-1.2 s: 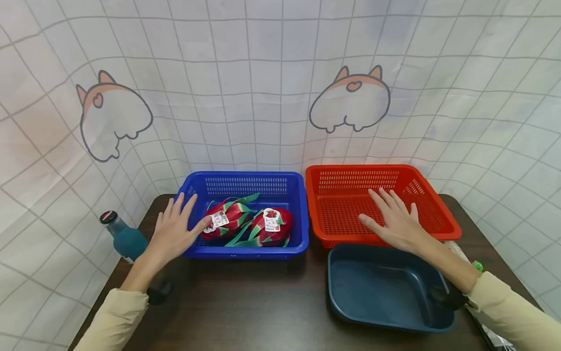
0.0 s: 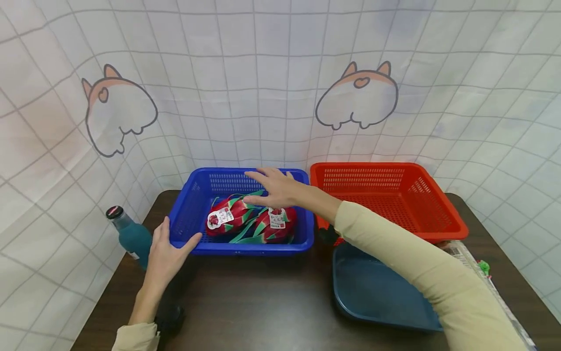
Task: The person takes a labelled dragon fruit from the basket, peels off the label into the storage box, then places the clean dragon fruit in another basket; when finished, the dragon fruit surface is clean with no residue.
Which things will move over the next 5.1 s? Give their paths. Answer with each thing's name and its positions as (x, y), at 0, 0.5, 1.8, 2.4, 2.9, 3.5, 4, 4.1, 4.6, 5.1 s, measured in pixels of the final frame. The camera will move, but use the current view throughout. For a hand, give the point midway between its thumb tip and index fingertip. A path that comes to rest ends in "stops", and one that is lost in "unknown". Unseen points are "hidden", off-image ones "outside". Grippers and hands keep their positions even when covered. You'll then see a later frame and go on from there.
red dragon fruit: (230, 215) (230, 215) (228, 216) (227, 217) (216, 203) (202, 203) (234, 266) (242, 270) (261, 296) (266, 300)
white fruit label sticker: (220, 217) (220, 217) (220, 219) (219, 220) (208, 205) (195, 207) (228, 272) (235, 276) (252, 296) (253, 299)
right hand: (246, 186) (222, 190) (224, 204) (222, 207) (214, 194) (208, 194) (239, 246) (246, 251) (261, 273) (261, 280)

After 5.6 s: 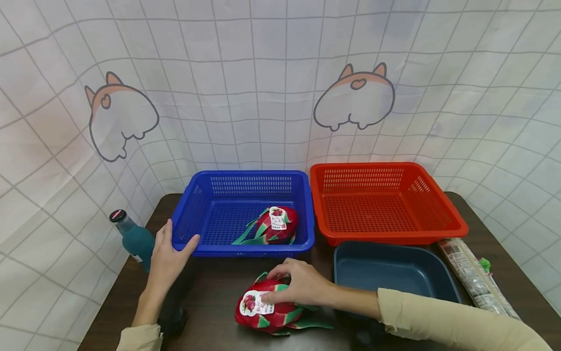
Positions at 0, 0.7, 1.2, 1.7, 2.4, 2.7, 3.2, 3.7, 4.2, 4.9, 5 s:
white fruit label sticker: (256, 303) (256, 299) (256, 298) (257, 298) (259, 298) (260, 297) (262, 295) (265, 293) (266, 298) stops
left hand: (186, 224) (187, 224) (198, 222) (252, 281) (263, 290) (265, 290) (268, 295) (272, 292) stops
right hand: (265, 283) (268, 283) (268, 283) (269, 282) (271, 282) (275, 282) (256, 291) (260, 291) (260, 284) (267, 281) (267, 281)

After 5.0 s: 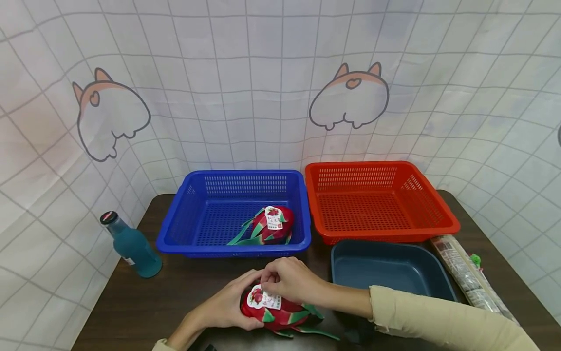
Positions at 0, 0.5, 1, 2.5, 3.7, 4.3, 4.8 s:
white fruit label sticker: (264, 298) (264, 299) (263, 298) (263, 301) (263, 291) (353, 273) (357, 276)
right hand: (264, 282) (262, 280) (263, 280) (262, 284) (263, 277) (343, 260) (347, 265)

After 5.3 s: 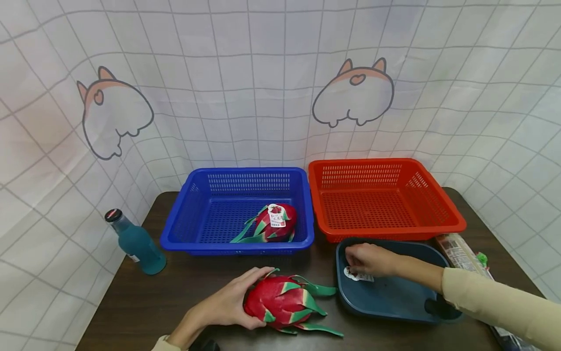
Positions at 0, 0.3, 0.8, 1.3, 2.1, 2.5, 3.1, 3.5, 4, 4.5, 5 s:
red dragon fruit: (278, 301) (278, 302) (278, 302) (278, 302) (278, 304) (277, 305) (268, 301) (265, 286) (296, 257) (365, 189) (391, 187)
right hand: (348, 266) (350, 267) (351, 268) (353, 264) (442, 203) (430, 214) (431, 215) (437, 213) stops

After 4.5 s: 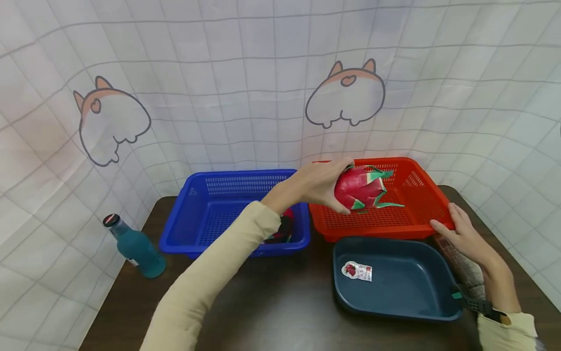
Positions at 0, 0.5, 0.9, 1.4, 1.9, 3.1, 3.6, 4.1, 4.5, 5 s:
red dragon fruit: (359, 188) (387, 185) (392, 199) (386, 211) (386, 213) (380, 212) stops
left hand: (349, 190) (374, 189) (380, 199) (364, 214) (366, 215) (371, 205) (364, 191) (355, 195) unknown

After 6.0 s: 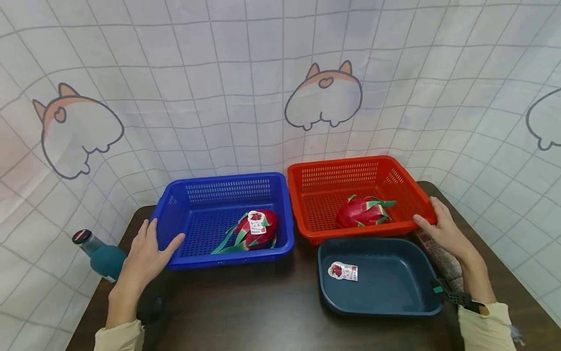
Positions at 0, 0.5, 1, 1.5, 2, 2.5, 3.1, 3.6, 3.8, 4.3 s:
left hand: (172, 225) (167, 234) stops
right hand: (418, 204) (399, 183) (293, 198) (251, 207) (240, 202) (246, 220) (245, 226) (240, 223) stops

